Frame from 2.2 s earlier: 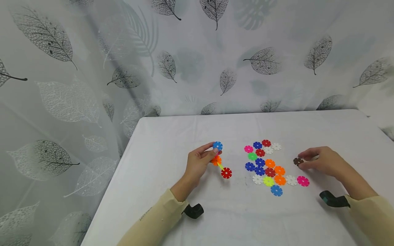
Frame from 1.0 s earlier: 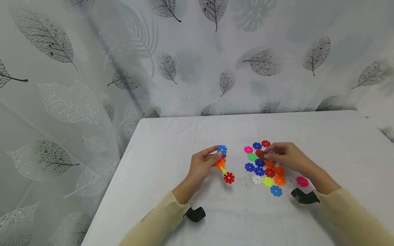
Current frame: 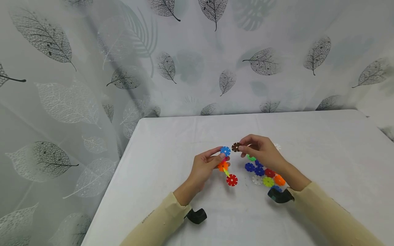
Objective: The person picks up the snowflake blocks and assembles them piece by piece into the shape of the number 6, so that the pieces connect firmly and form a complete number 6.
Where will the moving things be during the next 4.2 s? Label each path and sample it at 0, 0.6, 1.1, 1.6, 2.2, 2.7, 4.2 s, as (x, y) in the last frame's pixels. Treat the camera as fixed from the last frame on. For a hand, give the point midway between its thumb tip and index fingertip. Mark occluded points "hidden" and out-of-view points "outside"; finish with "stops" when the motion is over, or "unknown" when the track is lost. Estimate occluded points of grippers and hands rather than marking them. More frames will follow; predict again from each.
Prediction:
multicolored snowflake block chain: (223, 166) (225, 165) (225, 166) (225, 167) (224, 168) (223, 170) (224, 174)
brown snowflake block: (236, 147) (235, 145) (234, 146) (234, 147) (233, 149) (231, 151) (225, 151)
right hand: (241, 147) (239, 145) (239, 146) (240, 147) (238, 151) (237, 151) (265, 132)

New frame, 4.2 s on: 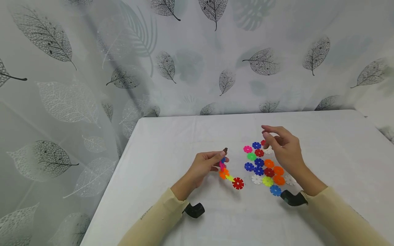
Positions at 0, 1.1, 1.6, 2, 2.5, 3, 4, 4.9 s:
orange snowflake block: (269, 163) (269, 163) (269, 163) (269, 163) (260, 158) (247, 151) (233, 144) (231, 147)
right hand: (265, 131) (273, 156) (269, 164) (269, 164) (262, 157) (249, 150) (237, 143) (234, 147)

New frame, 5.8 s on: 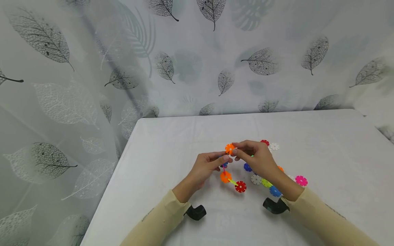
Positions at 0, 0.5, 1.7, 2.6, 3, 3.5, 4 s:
orange snowflake block: (230, 149) (229, 151) (220, 146) stops
left hand: (231, 155) (229, 152) (220, 146) stops
right hand: (234, 149) (233, 151) (265, 132) (263, 153) (261, 162) stops

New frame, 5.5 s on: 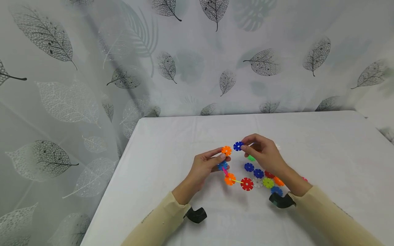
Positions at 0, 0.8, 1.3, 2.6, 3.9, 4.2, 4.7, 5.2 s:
orange snowflake block: (227, 151) (228, 151) (228, 151) (230, 154) (218, 154) (217, 153) (216, 152) (214, 152)
dark blue snowflake block: (238, 146) (235, 146) (235, 146) (237, 151) (225, 149) (224, 148) (222, 146) (220, 146)
right hand: (243, 146) (241, 146) (241, 147) (242, 152) (255, 135) (270, 129) (276, 144) (271, 166)

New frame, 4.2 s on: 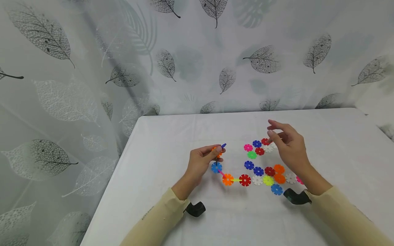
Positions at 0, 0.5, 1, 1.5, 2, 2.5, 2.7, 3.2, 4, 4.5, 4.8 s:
red snowflake block: (270, 172) (270, 172) (270, 172) (270, 171) (269, 170) (255, 159) (248, 155) (237, 146) (233, 145) stops
right hand: (270, 127) (276, 142) (271, 164) (271, 172) (270, 170) (256, 158) (250, 155) (240, 145) (236, 144) stops

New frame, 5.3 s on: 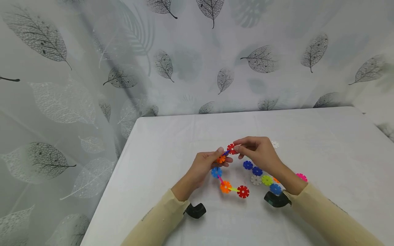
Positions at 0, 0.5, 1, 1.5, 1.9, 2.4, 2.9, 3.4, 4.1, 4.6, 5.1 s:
multicolored snowflake block chain: (226, 187) (226, 185) (231, 187) (230, 179) (228, 175) (229, 175) (230, 175) (232, 176) (236, 177) (238, 179) (239, 178)
orange snowflake block: (221, 159) (219, 162) (220, 163) (215, 159) (210, 157) (210, 157) (210, 158) (212, 159) (216, 160) (218, 162) (220, 162)
red snowflake block: (233, 149) (230, 151) (228, 151) (219, 145) (213, 143) (212, 143) (214, 144) (216, 145) (219, 146) (222, 148) (223, 148)
orange snowflake block: (277, 168) (277, 168) (277, 168) (277, 168) (277, 168) (277, 168) (277, 167) (273, 168) (250, 151) (237, 147) (233, 146)
left hand: (228, 153) (229, 153) (229, 151) (220, 145) (215, 142) (213, 142) (215, 143) (216, 144) (220, 146) (223, 148) (225, 149)
right hand: (236, 147) (234, 149) (236, 146) (257, 132) (276, 134) (279, 153) (279, 169) (275, 168) (252, 149) (240, 145) (236, 143)

